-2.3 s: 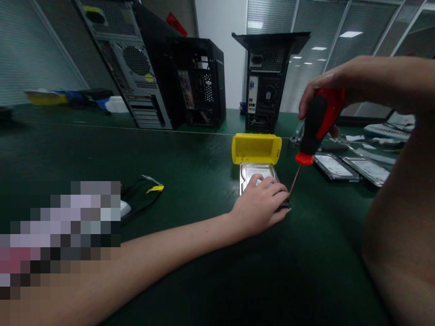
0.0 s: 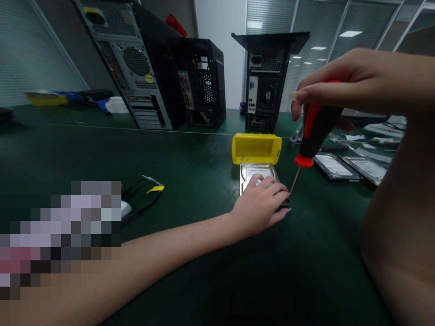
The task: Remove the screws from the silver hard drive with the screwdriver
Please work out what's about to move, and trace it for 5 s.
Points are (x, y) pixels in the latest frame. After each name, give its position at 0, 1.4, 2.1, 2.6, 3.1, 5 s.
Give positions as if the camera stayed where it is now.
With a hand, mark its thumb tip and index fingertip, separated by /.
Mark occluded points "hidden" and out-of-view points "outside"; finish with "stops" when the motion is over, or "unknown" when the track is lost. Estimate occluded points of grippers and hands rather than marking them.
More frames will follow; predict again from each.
right hand: (303, 105)/(290, 117) (304, 94)/(295, 117) (310, 94)/(287, 120) (306, 92)/(295, 116) (307, 92)/(294, 112) (304, 95)/(287, 111)

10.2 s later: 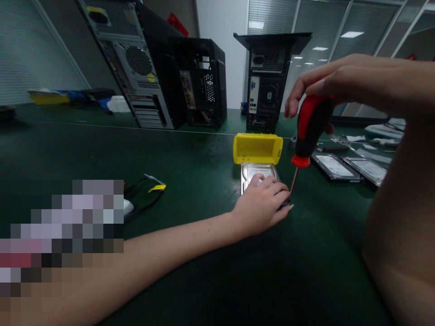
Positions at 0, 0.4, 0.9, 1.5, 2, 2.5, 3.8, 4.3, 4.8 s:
right hand: (308, 89)/(292, 108) (312, 98)/(289, 113) (311, 110)/(288, 110) (304, 110)/(295, 128) (304, 110)/(291, 124) (307, 93)/(293, 114) (305, 105)/(290, 124) unknown

